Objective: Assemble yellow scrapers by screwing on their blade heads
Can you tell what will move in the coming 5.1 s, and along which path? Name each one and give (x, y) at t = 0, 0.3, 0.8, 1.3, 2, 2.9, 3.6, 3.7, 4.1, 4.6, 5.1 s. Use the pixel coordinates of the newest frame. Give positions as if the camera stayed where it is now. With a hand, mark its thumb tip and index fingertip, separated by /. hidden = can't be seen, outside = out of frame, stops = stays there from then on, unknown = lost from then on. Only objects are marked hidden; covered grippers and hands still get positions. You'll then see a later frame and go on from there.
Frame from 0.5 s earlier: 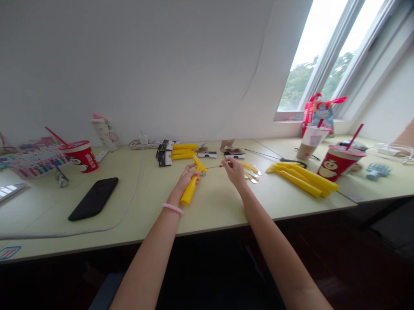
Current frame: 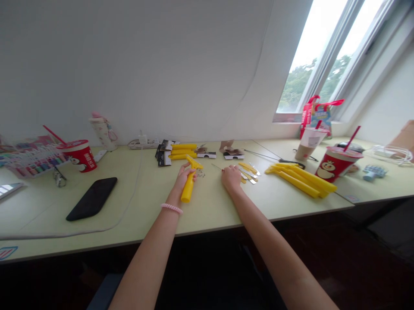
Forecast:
small screwdriver: (221, 169) (223, 171) (223, 171) (223, 171) hidden hidden (227, 158) (223, 159) (216, 161) (217, 163) (219, 164)
left hand: (195, 170)/(190, 163) (195, 170)/(190, 163) (195, 170)/(190, 163) (195, 170)/(190, 163) (206, 178)/(206, 168) (204, 177)/(204, 166) (199, 173)/(195, 165) (199, 174)/(196, 165) (200, 174)/(197, 165) (201, 174)/(198, 166) (203, 177)/(201, 167)
right hand: (224, 170)/(223, 173) (206, 172)/(203, 173) (203, 174)/(202, 176) (203, 173)/(202, 176) (210, 166)/(210, 168) (218, 164)/(216, 166) (232, 157)/(230, 156) (229, 158)/(228, 156) (223, 160)/(223, 159) (223, 160)/(223, 162) (226, 161)/(223, 162)

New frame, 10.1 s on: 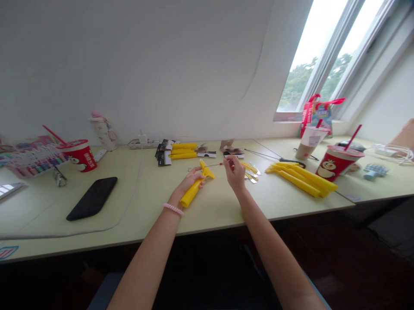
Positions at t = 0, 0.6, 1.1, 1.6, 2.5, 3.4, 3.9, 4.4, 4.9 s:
yellow scraper: (195, 186) (194, 186) (193, 182) (193, 181) (191, 180) (194, 173) (205, 172) (210, 176) (214, 180)
black and white packaging card: (206, 155) (206, 155) (206, 155) (206, 155) (219, 151) (207, 183) (221, 183) (228, 190) (231, 191)
left hand: (204, 178)/(204, 168) (205, 177)/(204, 166) (199, 172)/(198, 163) (198, 171)/(198, 164) (193, 170)/(196, 165) (191, 164)/(192, 163) (202, 167)/(204, 162) (206, 170)/(209, 170) (210, 177)/(215, 174)
right hand: (226, 160)/(225, 162) (224, 161)/(224, 164) (228, 167)/(226, 168) (210, 165)/(209, 159) (221, 159)/(221, 152) (223, 186)/(224, 168) (230, 183)/(226, 178) (235, 184)/(232, 177) (235, 187)/(234, 184)

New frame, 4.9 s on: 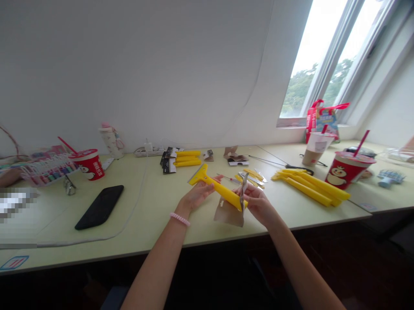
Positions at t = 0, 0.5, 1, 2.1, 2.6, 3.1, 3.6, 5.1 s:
yellow scraper: (219, 189) (220, 189) (220, 190) (224, 190) (233, 185) (232, 183) (225, 178) (186, 159)
black and white packaging card: (238, 201) (238, 201) (233, 208) (220, 189) (223, 180) (217, 176) (208, 174) (170, 152)
left hand: (215, 185)/(220, 183) (216, 187)/(221, 183) (217, 188)/(222, 185) (215, 179)/(225, 182) (217, 186)/(214, 170) (210, 184)/(208, 170) (203, 177)/(205, 172) (176, 158)/(172, 153)
right hand: (242, 195)/(240, 192) (244, 194)/(238, 188) (242, 201)/(237, 196) (229, 196)/(225, 174) (235, 192)/(231, 169) (246, 192)/(229, 176) (243, 185)/(231, 173) (319, 186)/(319, 182)

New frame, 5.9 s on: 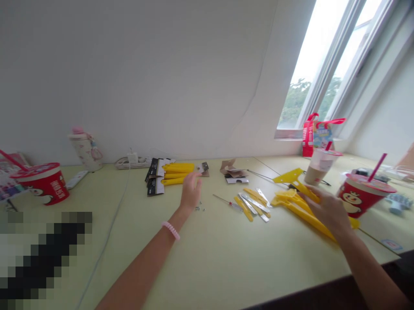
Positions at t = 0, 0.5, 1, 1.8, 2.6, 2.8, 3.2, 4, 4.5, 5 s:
yellow scraper: (307, 191) (209, 224) (211, 238) (211, 238) (211, 239) (211, 239) (210, 239) (204, 243) stops
metal scraper blade: hidden (252, 208) (249, 203) (238, 199) (234, 191) (229, 192) (232, 196) (226, 197) (213, 209) (212, 212)
left hand: (200, 179)/(203, 175) (200, 193)/(203, 193) (208, 205)/(212, 208) (213, 208)/(216, 211) (215, 209)/(216, 212) (216, 209)/(217, 211) (215, 210)/(217, 212) (219, 215)/(218, 215) (219, 215)/(220, 214) (209, 204)/(209, 210)
right hand: (300, 192)/(303, 186) (213, 209)/(208, 207) (255, 204)/(256, 200) (237, 193)/(236, 187) (228, 198)/(230, 199) (226, 200)/(226, 198) (226, 202)/(227, 201) (226, 206)/(224, 205) (222, 212)/(219, 213) (221, 213)/(219, 216)

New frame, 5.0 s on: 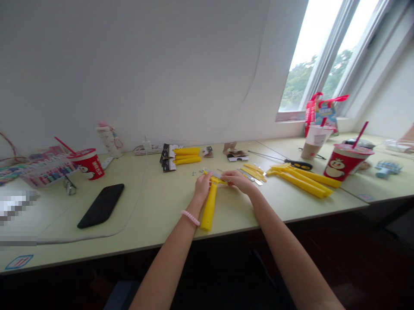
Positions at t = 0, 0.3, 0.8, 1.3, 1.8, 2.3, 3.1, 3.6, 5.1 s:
metal scraper blade: (214, 174) (213, 176) (213, 174) (210, 173) (211, 174) (213, 175) (211, 174) (204, 172) hidden
yellow blade cover plate: hidden hidden hidden hidden (250, 167) (247, 170) (215, 167) (214, 174) (209, 178)
left hand: (212, 172)/(213, 178) (206, 173)/(208, 177) (206, 171)/(207, 174) (211, 174)/(212, 177) (210, 174)/(211, 178) (211, 175)/(212, 178) (210, 175)/(211, 177) (209, 175)/(212, 178) (200, 173)/(202, 176)
right hand: (222, 178)/(220, 181) (220, 179)/(218, 182) (221, 176)/(224, 182) (220, 176)/(221, 182) (255, 172)/(255, 171) (250, 172)/(249, 168) (217, 169)/(217, 168) (216, 175)/(215, 176) (212, 180)/(209, 177)

